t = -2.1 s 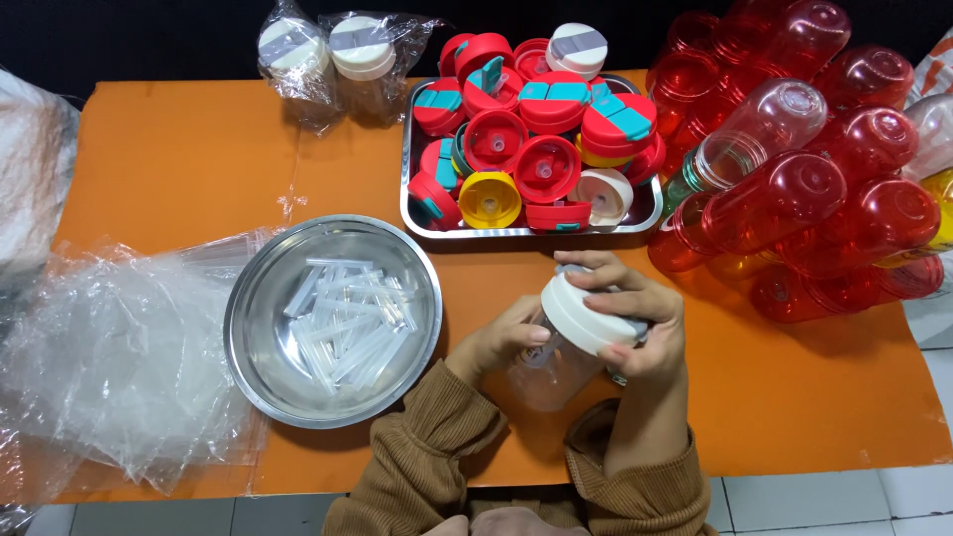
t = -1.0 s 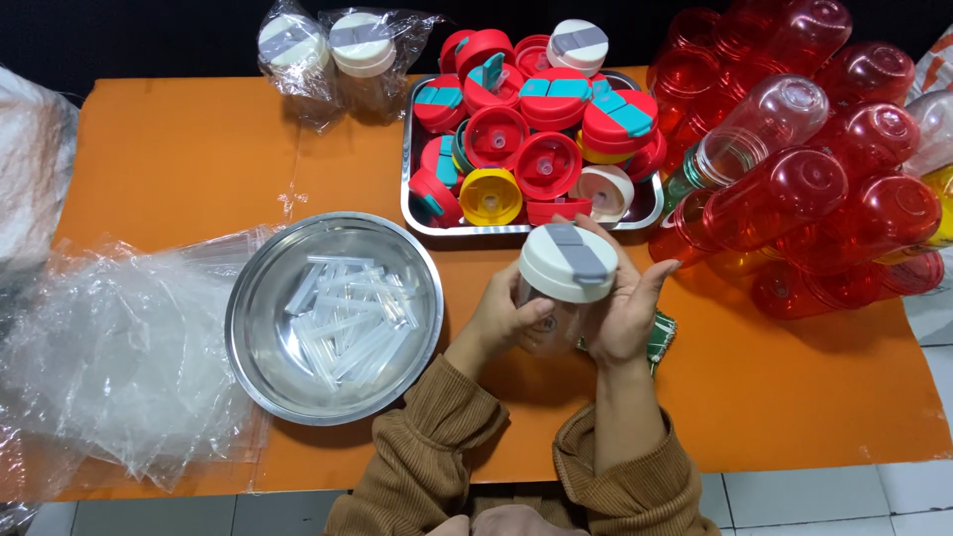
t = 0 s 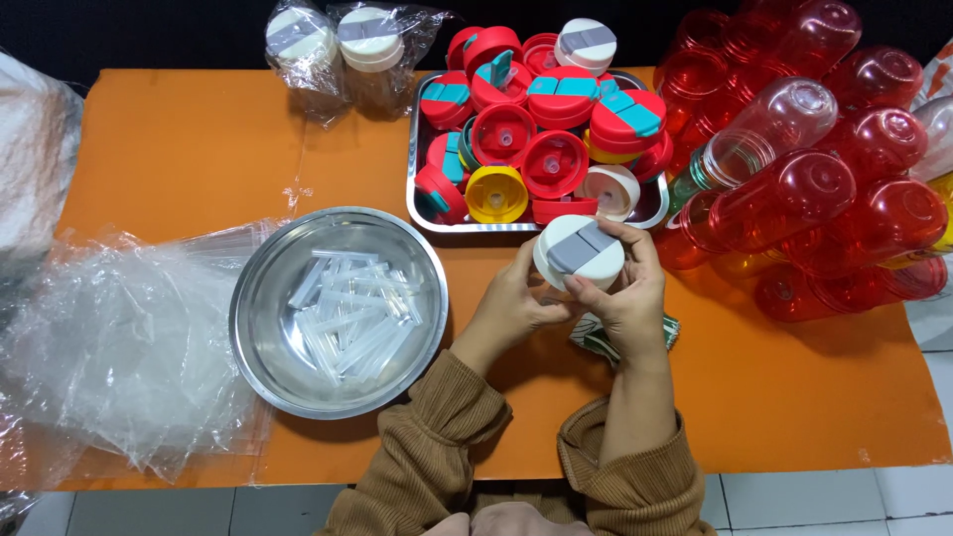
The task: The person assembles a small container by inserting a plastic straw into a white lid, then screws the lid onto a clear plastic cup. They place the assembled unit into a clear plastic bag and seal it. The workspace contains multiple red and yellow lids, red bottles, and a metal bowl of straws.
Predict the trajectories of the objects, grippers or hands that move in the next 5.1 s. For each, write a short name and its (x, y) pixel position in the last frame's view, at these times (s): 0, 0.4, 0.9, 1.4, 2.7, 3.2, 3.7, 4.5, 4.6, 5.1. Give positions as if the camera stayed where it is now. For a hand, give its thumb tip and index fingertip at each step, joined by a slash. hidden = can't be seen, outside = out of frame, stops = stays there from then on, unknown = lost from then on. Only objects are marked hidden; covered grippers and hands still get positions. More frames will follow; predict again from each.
clear cup with white lid: (573, 271) (563, 273) (556, 279) stops
clear plastic bag: hidden hidden hidden hidden (53, 373) (210, 206) (406, 205) (511, 331) (519, 321) (583, 274)
left hand: (569, 310)/(555, 239) (565, 305)/(548, 238) (538, 322)/(527, 232) (356, 366)/(359, 339) (154, 421)/(15, 481) (146, 423)/(86, 417) (360, 382)/(274, 295) (391, 282)/(427, 263) (418, 293)/(448, 258) (461, 314)/(469, 339)
right hand: (570, 277)/(610, 226) (555, 272)/(575, 232) (555, 256)/(562, 245) (530, 316)/(519, 280) (167, 354)/(127, 337) (331, 287)/(322, 253) (460, 345)/(454, 316) (565, 353)/(585, 309) (567, 338)/(562, 327) (619, 336)/(596, 334)

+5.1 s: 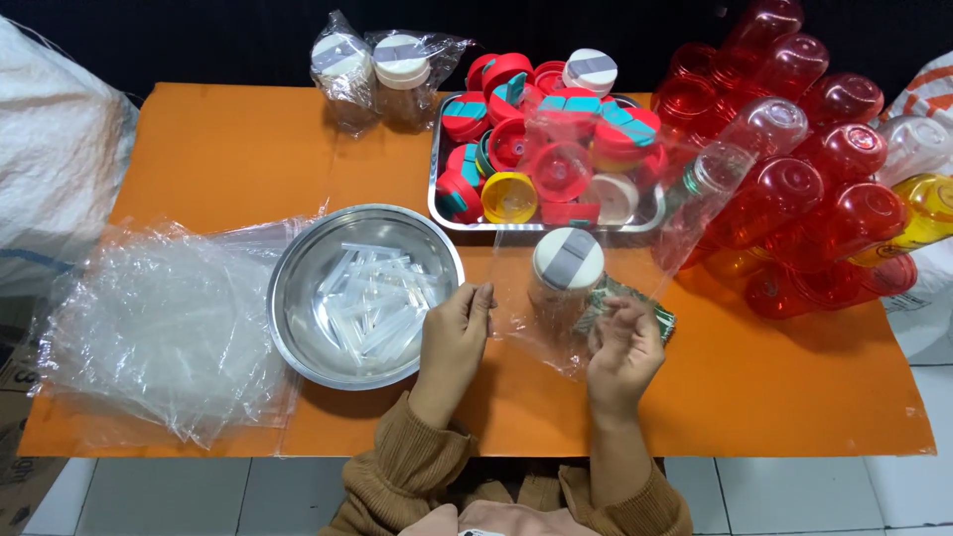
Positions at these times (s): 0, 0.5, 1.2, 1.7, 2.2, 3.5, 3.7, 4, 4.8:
clear plastic bag: (596, 253) (578, 274) (560, 307) (562, 314) (599, 309) (528, 270) (525, 274) (522, 271) (509, 267)
left hand: (488, 287)/(492, 313) (475, 313)/(485, 323) (478, 268)/(480, 276) (474, 268)/(482, 278) (501, 262)/(503, 241) (504, 294)/(510, 284) (510, 297)/(512, 288) (480, 286)/(486, 280) (481, 294)/(493, 274)
right hand: (627, 307)/(606, 308) (656, 299)/(643, 289) (638, 310)/(618, 303) (647, 311)/(636, 322) (667, 320)/(668, 323) (559, 313)/(538, 299) (547, 296)/(527, 272) (542, 285)/(533, 292) (520, 294)/(495, 285)

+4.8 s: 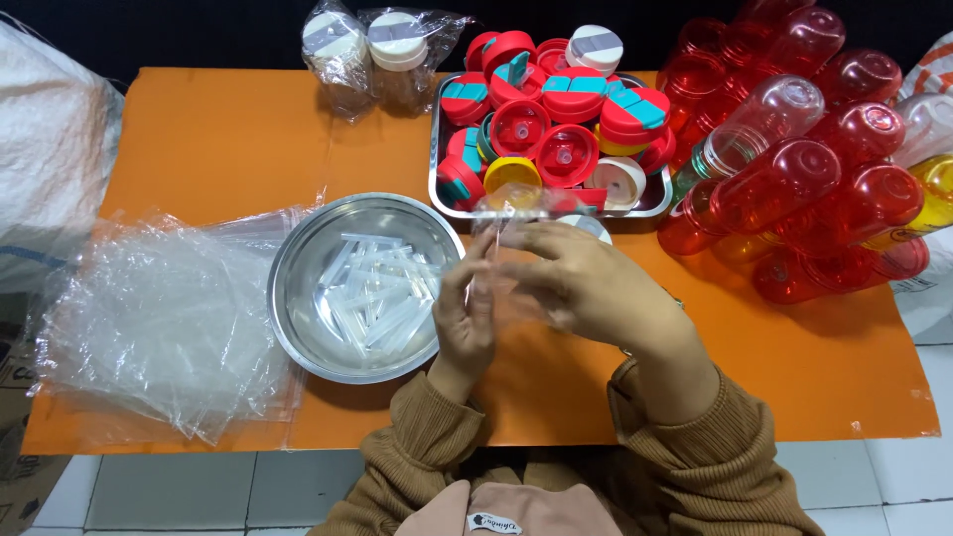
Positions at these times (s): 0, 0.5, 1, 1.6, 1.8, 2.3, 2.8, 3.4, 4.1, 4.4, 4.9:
clear cup with white lid: (581, 234) (581, 234) (581, 234) (581, 234) (581, 234) (575, 264) (619, 276) (630, 278) (587, 263) (578, 267) (563, 273)
clear plastic bag: (509, 253) (519, 242) (516, 246) (502, 255) (494, 249) (509, 249) (517, 245) (529, 245) (539, 249) (533, 250) (515, 268)
left hand: (481, 282)/(493, 261) (494, 289)/(485, 229) (489, 268)/(499, 241) (495, 270)/(467, 250) (448, 254)/(458, 249) (461, 252)/(474, 247) (462, 248)/(476, 245) (489, 258)/(494, 251) (547, 290)/(529, 261) (542, 295)/(534, 272) (521, 285)/(525, 277)
right hand: (521, 281)/(495, 272) (498, 279)/(492, 248) (499, 276)/(500, 272) (530, 287)/(526, 290) (606, 253)/(592, 234) (573, 257)/(564, 223) (586, 294)/(639, 227) (633, 340)/(704, 261) (576, 303)/(642, 249) (567, 301)/(626, 241) (546, 298)/(580, 226)

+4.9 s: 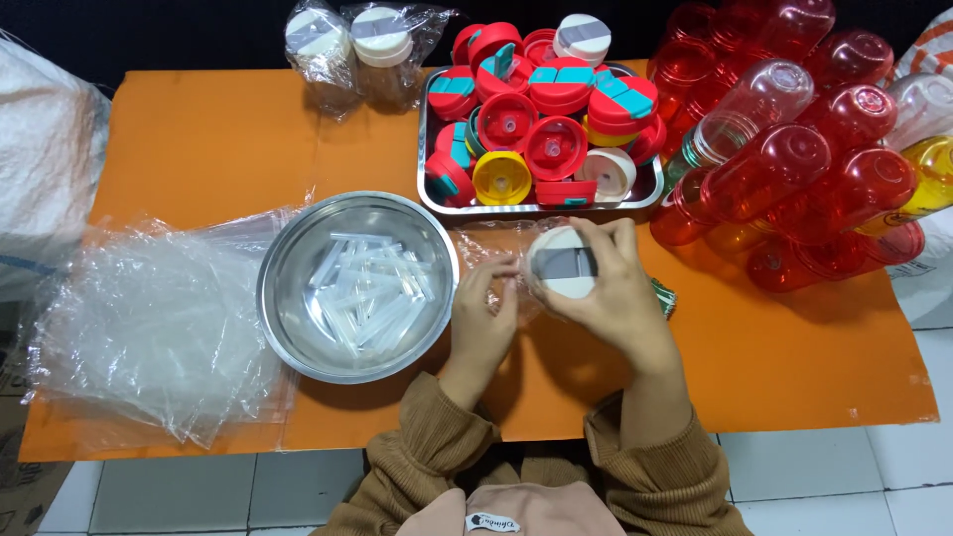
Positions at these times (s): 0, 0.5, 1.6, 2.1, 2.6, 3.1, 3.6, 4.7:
clear cup with white lid: (554, 271) (527, 274) (527, 283) (527, 288) (527, 286) (529, 276) (524, 281) (521, 271)
clear plastic bag: (509, 265) (506, 269) (526, 292) (528, 289) (531, 281) (538, 260) stops
left hand: (516, 282)/(520, 274) (516, 250)/(511, 223) (516, 244)/(521, 226) (510, 235)/(515, 233) (501, 220)/(511, 223) (490, 190)/(505, 195) (483, 203)/(497, 207) (541, 312)/(521, 226)
right hand: (541, 295)/(574, 221) (518, 291)/(535, 221) (566, 274)/(567, 237) (570, 261)/(562, 233) (592, 248)/(573, 223) (618, 223)/(592, 193) (611, 239)/(586, 211) (548, 263)/(551, 252)

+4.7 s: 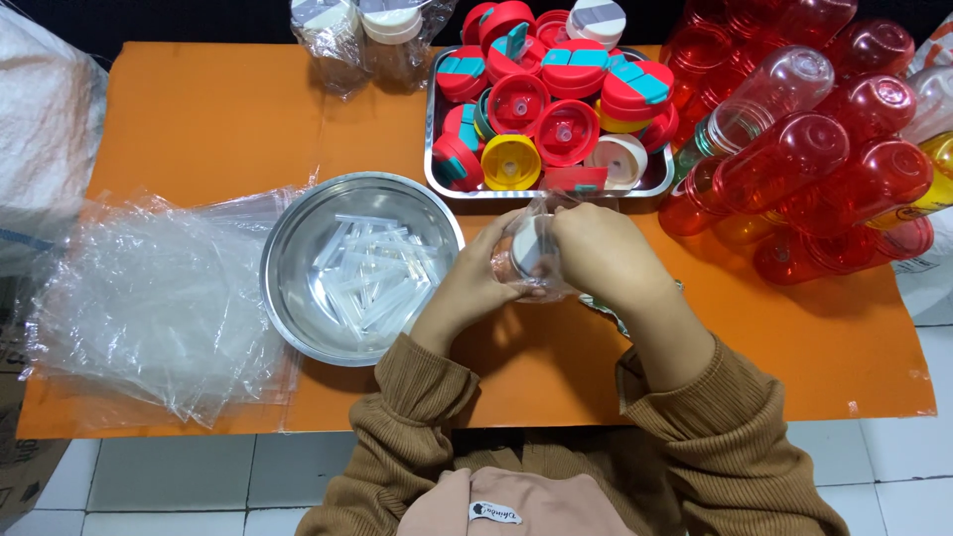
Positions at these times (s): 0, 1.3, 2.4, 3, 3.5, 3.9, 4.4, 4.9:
clear cup with white lid: (529, 256) (527, 257) (530, 258) (535, 270) (526, 279) (535, 273) stops
clear plastic bag: (541, 253) (537, 251) (538, 251) (540, 259) (532, 266) (535, 269) stops
left hand: (544, 299)/(527, 212) (538, 292)/(531, 211) (492, 220)/(505, 218) (506, 249)/(503, 221) (477, 229)/(490, 245) (473, 230)/(487, 238) (505, 221)/(486, 254) (493, 236)/(483, 255)
right hand: (553, 250)/(557, 239) (514, 279)/(537, 234) (612, 250)/(601, 226) (611, 275)/(596, 230) (611, 259)/(580, 254) (607, 246)/(586, 249) (597, 226)/(590, 250) (586, 236)/(589, 258)

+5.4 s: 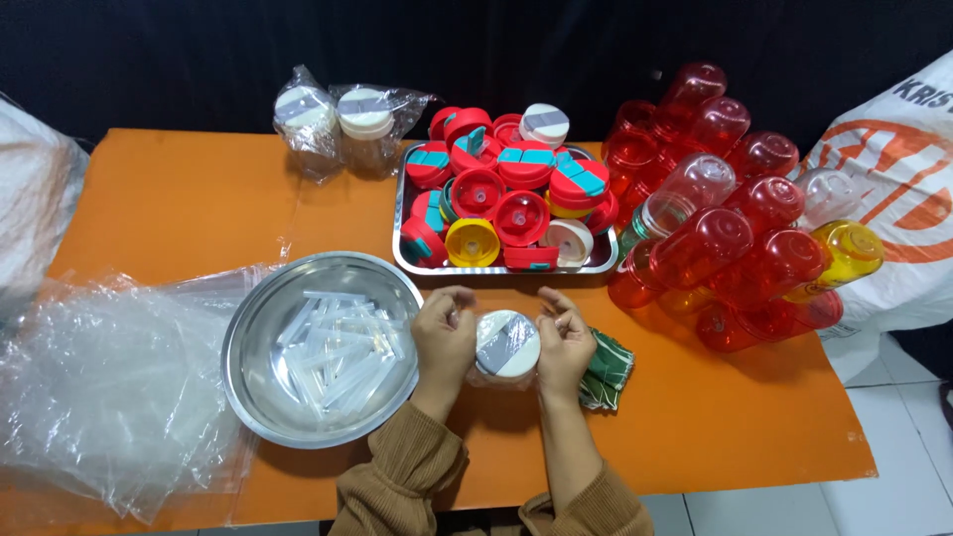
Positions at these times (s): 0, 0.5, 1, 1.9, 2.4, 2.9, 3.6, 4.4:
clear cup with white lid: (505, 350) (505, 349) (512, 336) (506, 329) (510, 326) (513, 318) (241, 152) (235, 146)
clear plastic bag: (505, 350) (505, 349) (512, 339) (506, 332) (508, 329) (510, 323) (242, 155) (237, 152)
left hand: (463, 315)/(457, 332) (462, 312)/(464, 324) (475, 306)/(492, 299) (469, 318)/(485, 304) (479, 331)/(485, 298) (508, 366)/(466, 301) (251, 154)/(228, 156) (218, 114)/(213, 135)
right hand: (542, 321)/(551, 340) (539, 317)/(539, 306) (504, 346)/(537, 295) (499, 344)/(530, 298) (501, 332)/(530, 294) (535, 311)/(546, 275) (234, 163)/(287, 128) (237, 190)/(270, 141)

